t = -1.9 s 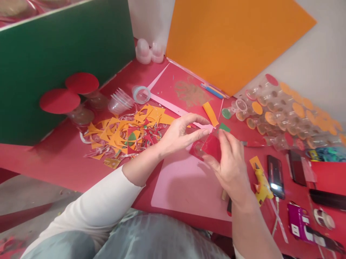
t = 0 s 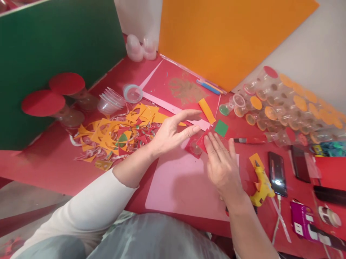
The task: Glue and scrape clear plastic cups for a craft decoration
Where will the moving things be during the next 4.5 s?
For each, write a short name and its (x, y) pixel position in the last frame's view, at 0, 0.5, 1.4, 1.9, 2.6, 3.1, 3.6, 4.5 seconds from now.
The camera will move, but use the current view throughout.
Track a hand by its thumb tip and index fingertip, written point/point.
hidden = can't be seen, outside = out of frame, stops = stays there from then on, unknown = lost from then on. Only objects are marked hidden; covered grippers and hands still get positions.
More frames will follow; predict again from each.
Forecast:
clear cup hourglass with red square ends: (200, 145) (199, 146) (200, 148) (200, 153) (198, 147) (202, 142) stops
left hand: (204, 128)/(203, 115) (202, 126)/(201, 120) (201, 127)/(200, 124) (211, 151)/(218, 140) (203, 144)/(208, 132) (171, 163)/(182, 148) (182, 149)/(185, 145) (179, 135)/(181, 131)
right hand: (213, 155)/(207, 134) (200, 159)/(207, 137) (196, 155)/(209, 132) (192, 167)/(203, 141) (190, 163)/(202, 139) (213, 176)/(233, 158) (227, 136)/(228, 124) (240, 119)/(240, 114)

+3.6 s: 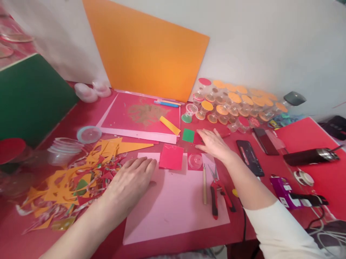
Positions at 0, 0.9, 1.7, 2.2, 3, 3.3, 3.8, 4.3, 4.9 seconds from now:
left hand: (153, 174)/(156, 167) (145, 161)/(149, 155) (152, 156)/(159, 146) (143, 154)/(151, 142) (148, 155)/(152, 140) (148, 155)/(152, 141) (149, 159)/(158, 145) (150, 164)/(165, 152) (168, 168)/(165, 146)
right hand: (197, 143)/(195, 132) (201, 125)/(201, 120) (164, 184)/(167, 154) (162, 182)/(165, 154) (177, 221)/(171, 209) (172, 216)/(164, 209) (177, 209)/(165, 199) (171, 208)/(164, 209) (170, 209)/(163, 212)

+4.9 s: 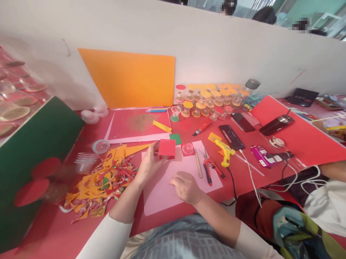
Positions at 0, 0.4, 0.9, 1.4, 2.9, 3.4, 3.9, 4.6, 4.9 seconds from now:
clear cup hourglass with red square ends: (167, 149) (166, 148) (159, 141) (180, 130) (183, 132) stops
left hand: (166, 157)/(160, 142) (165, 154)/(164, 146) (161, 146)/(158, 143) (180, 135)/(178, 131) (88, 157)/(89, 151) (94, 158)/(83, 153) (96, 156)/(87, 144) (94, 163)/(85, 146) (95, 164)/(84, 148)
right hand: (172, 182)/(169, 188) (172, 185)/(170, 195) (171, 186)/(169, 193) (170, 193)/(169, 196) (174, 184)/(167, 193) stops

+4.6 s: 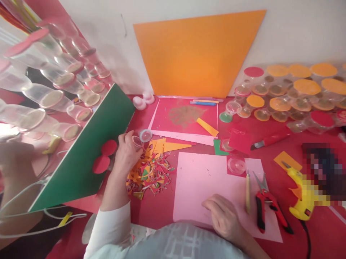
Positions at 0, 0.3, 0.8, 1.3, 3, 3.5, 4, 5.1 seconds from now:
small clear plastic cup: hidden hidden (137, 145) (135, 142) (142, 140) (180, 160) (221, 179) (220, 180)
right hand: (213, 204)/(203, 210) (213, 205)/(203, 212) (161, 164)/(157, 163) (132, 147)/(133, 149) (140, 141)/(145, 142) (177, 156)/(177, 151) (217, 182)/(219, 171) (225, 174)/(227, 176)

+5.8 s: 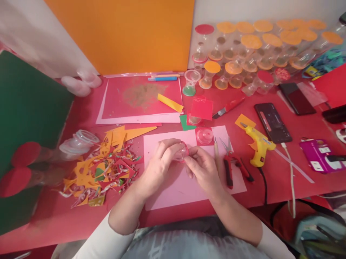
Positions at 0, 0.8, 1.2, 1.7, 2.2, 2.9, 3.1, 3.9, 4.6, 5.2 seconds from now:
right hand: (183, 156)/(185, 158) (182, 159)/(185, 162) (184, 159)/(190, 162) (182, 160)/(186, 164) (183, 160)/(188, 164) (184, 159)/(188, 163) (185, 159)/(189, 163) (184, 158)/(185, 163) (184, 159)/(191, 164) (182, 159)/(184, 165)

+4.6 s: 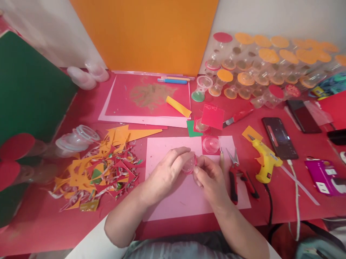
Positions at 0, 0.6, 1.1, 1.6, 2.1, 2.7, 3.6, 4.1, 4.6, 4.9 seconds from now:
small clear plastic cup: (188, 163) (185, 166) (188, 165) (187, 165) (186, 165) (185, 162) (183, 163) (177, 163) (183, 165) (187, 166)
left hand: (184, 167)/(196, 155) (188, 169)/(192, 158) (186, 169)/(195, 158) (189, 169)/(196, 160) (189, 169)/(193, 159) (186, 166)/(190, 154) (193, 174)/(182, 156) (192, 173)/(186, 155) unknown
right hand: (192, 168)/(198, 174) (189, 168)/(191, 174) (189, 170)/(195, 175) (191, 169)/(198, 175) (190, 168)/(196, 175) (189, 167)/(194, 173) (188, 174)/(187, 179) (165, 167)/(169, 171) (155, 163)/(157, 170) (271, 167)/(272, 171)

